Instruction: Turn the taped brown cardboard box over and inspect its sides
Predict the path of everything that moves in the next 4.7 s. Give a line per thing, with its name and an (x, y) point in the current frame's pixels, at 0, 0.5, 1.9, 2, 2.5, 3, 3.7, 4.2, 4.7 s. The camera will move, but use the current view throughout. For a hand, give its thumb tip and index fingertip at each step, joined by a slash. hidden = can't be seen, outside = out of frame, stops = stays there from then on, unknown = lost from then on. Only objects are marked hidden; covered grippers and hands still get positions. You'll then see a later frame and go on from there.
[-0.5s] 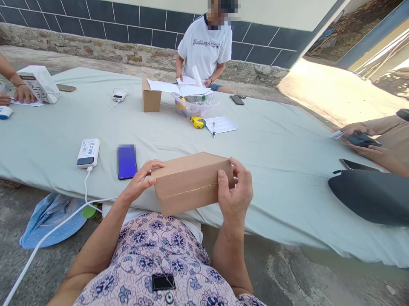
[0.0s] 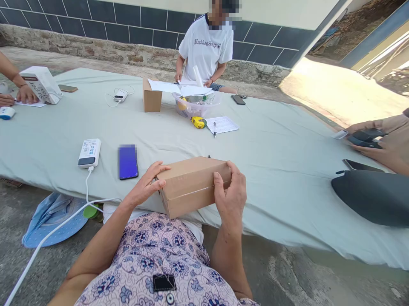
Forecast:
taped brown cardboard box with scribbles: (192, 185) (184, 173) (188, 169) (190, 172) (190, 169) (191, 165) (188, 164) (180, 158) (174, 155)
left hand: (165, 179)/(169, 169) (171, 194)/(175, 176) (151, 161)/(153, 167) (158, 164)/(161, 172) (163, 172)/(163, 161) (180, 196)/(169, 158) (172, 204)/(171, 163) (171, 192)/(161, 156) (149, 186)/(154, 157)
right hand: (217, 173)/(226, 162) (202, 175)/(224, 163) (217, 180)/(226, 167) (216, 180)/(233, 164) (206, 175)/(228, 156) (204, 170)/(225, 154) (204, 162)/(224, 147) (165, 184)/(188, 159) (160, 190)/(181, 162)

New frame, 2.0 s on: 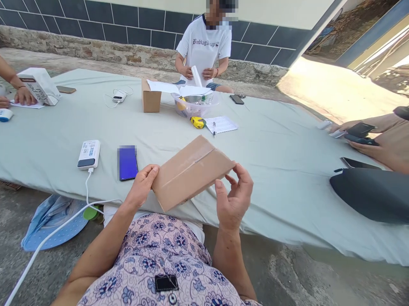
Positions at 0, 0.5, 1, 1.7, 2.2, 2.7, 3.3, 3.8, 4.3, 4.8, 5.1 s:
taped brown cardboard box with scribbles: (191, 173) (191, 169) (192, 165) (189, 165) (180, 158) (174, 156) (174, 155) (173, 150) (195, 157) (194, 163) (191, 168)
left hand: (159, 165)/(161, 173) (163, 172)/(164, 162) (181, 197)/(169, 158) (173, 205)/(172, 164) (172, 193)/(161, 157) (149, 187)/(154, 157) (167, 181)/(154, 158) (156, 172)/(146, 155) (168, 193)/(162, 162) (171, 195)/(155, 158) (166, 192)/(157, 158)
right hand: (217, 180)/(234, 164) (206, 175)/(229, 156) (205, 170)/(225, 154) (205, 163)/(225, 147) (166, 185)/(189, 159) (160, 190)/(181, 162) (161, 189)/(178, 163) (177, 184)/(196, 161) (221, 162)/(246, 138) (231, 168)/(232, 156) (231, 169)/(228, 155)

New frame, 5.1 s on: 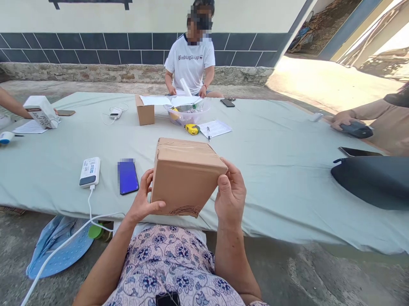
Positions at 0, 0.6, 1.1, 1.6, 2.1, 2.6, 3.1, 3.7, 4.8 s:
taped brown cardboard box with scribbles: (186, 176) (159, 166) (158, 166) (164, 160) (166, 160) (172, 170) (192, 195) (179, 176) (171, 167)
left hand: (165, 202)/(155, 169) (142, 183)/(149, 173) (139, 181)/(148, 175) (144, 187)/(150, 170) (136, 177)/(156, 175) (140, 180)/(160, 183) (149, 181)/(172, 193) (137, 175)/(152, 173) (152, 191)/(153, 169)
right hand: (221, 173)/(218, 160) (184, 194)/(189, 165) (178, 203)/(185, 166) (194, 192)/(192, 163) (195, 191)/(189, 174) (200, 223)/(199, 168) (238, 175)/(234, 165) (227, 171)/(222, 174) (203, 175)/(210, 163)

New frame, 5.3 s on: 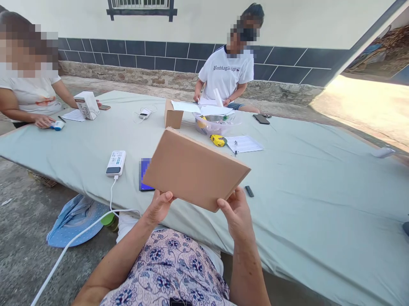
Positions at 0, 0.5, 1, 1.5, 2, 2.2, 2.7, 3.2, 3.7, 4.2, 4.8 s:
taped brown cardboard box with scribbles: (195, 169) (197, 170) (195, 169) (196, 169) (189, 164) (194, 169) (207, 187) (210, 190) (203, 194) (212, 189) (203, 194)
left hand: (171, 191)/(170, 170) (171, 188)/(174, 171) (170, 186)/(173, 170) (170, 186)/(175, 172) (186, 193)/(167, 166) (184, 195)/(163, 165) (200, 215)/(188, 179) (203, 220)/(193, 182) (221, 219)/(204, 171) (202, 219)/(196, 181) (208, 226)/(197, 179)
right hand: (218, 197)/(223, 179) (211, 204)/(217, 178) (212, 202)/(214, 180) (211, 206)/(215, 181) (192, 202)/(188, 193) (198, 209)/(198, 213) (204, 212)/(251, 190) (233, 203)/(245, 194) (226, 211)/(232, 208) (245, 201)/(252, 195) (224, 218)/(226, 205)

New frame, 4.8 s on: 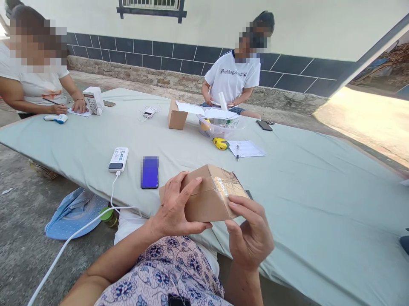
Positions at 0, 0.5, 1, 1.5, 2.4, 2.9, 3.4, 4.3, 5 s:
taped brown cardboard box with scribbles: (206, 194) (214, 199) (186, 192) (179, 183) (190, 186) (196, 201) (218, 187) (199, 180) (197, 176)
left hand: (208, 225)/(201, 178) (191, 214)/(183, 172) (159, 174)/(168, 170) (149, 169)/(163, 167) (159, 171)/(177, 174) unknown
right hand: (226, 218)/(228, 205) (262, 213)/(249, 187) (212, 207)/(217, 182) (211, 215)/(208, 187) (225, 229)/(219, 202) (234, 225)/(227, 203) (266, 207)/(248, 203) (231, 199)/(229, 190) (229, 199)/(230, 189)

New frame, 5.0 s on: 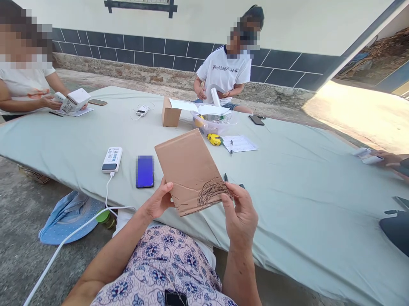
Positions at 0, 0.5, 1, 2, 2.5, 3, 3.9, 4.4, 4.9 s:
taped brown cardboard box with scribbles: (191, 173) (190, 169) (191, 170) (190, 163) (203, 170) (213, 182) (197, 183) (207, 176) (198, 175)
left hand: (173, 182)/(176, 171) (184, 189)/(172, 169) (188, 188)/(175, 171) (192, 195)/(164, 167) (191, 204)/(179, 168) (191, 209)/(193, 182) (187, 203)/(180, 173) (184, 193)/(168, 163) (186, 190)/(161, 161)
right hand: (222, 194)/(223, 184) (200, 197)/(224, 176) (186, 212)/(228, 176) (190, 205)/(223, 174) (220, 199)/(262, 179) (221, 205)/(269, 180) (227, 189)/(235, 179) (243, 193)/(247, 186) (216, 194)/(234, 182)

